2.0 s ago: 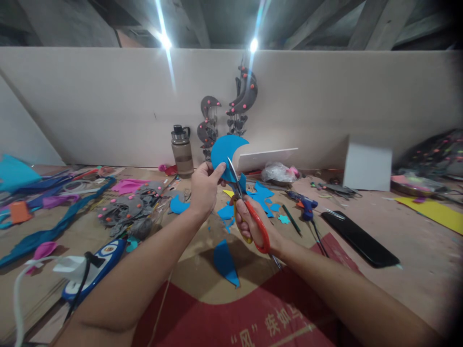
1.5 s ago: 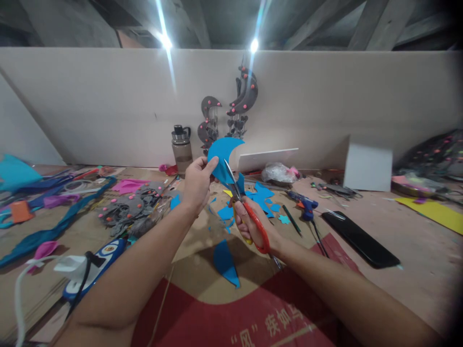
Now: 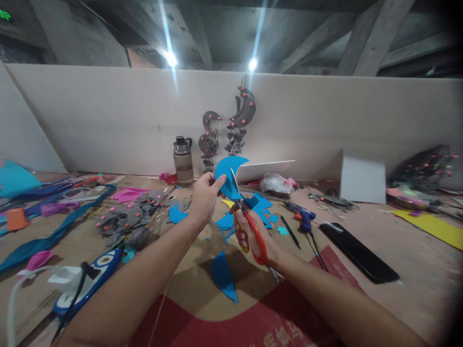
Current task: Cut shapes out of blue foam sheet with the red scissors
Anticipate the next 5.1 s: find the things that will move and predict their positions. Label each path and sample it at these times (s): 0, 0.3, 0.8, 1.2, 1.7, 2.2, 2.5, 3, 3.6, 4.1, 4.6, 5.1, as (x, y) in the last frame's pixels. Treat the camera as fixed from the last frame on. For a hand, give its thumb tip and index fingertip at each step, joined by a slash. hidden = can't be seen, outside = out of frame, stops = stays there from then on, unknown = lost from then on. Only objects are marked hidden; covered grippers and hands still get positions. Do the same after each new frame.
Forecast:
blue foam crescent piece: (229, 176) (228, 177) (224, 180) (226, 183) (227, 183) (227, 184) (227, 184) (228, 184) (229, 185) (227, 187) stops

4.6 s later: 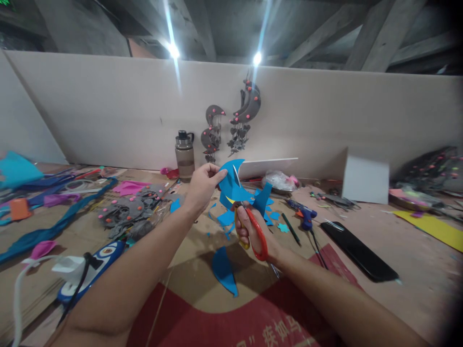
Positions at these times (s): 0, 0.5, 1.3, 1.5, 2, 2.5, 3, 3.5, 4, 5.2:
right hand: (235, 203)/(238, 217) (235, 203)/(240, 215) (231, 206)/(236, 216) (234, 205)/(236, 215) (235, 205)/(239, 217) (237, 205)/(237, 220) (236, 207)/(236, 217) (232, 211)/(237, 225) stops

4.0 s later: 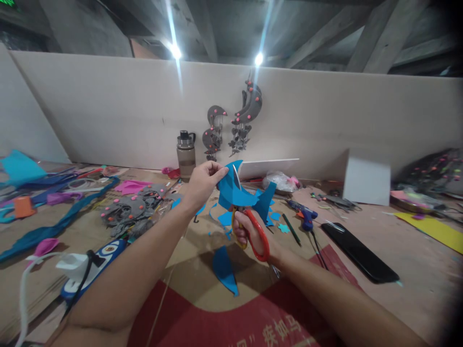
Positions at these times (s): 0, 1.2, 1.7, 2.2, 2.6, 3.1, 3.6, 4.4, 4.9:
left hand: (232, 169)/(225, 174) (236, 176)/(228, 171) (238, 177)/(229, 173) (241, 178)/(229, 175) (233, 170)/(227, 173) stops

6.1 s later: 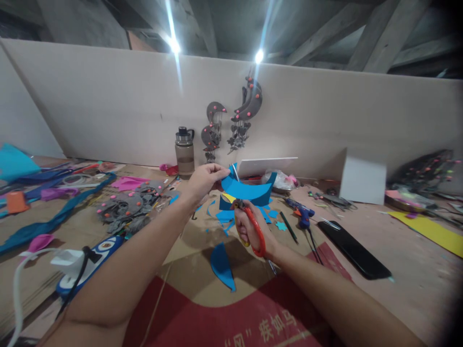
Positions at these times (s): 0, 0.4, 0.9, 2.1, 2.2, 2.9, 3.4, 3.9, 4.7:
blue foam crescent piece: (243, 191) (241, 191) (245, 192) (247, 191) (250, 192) stops
right hand: (229, 208)/(238, 213) (229, 209)/(238, 215) (231, 208)/(239, 215) (230, 209)/(240, 217) (230, 208)/(240, 217) (232, 207)/(240, 215) (233, 209)/(240, 223) stops

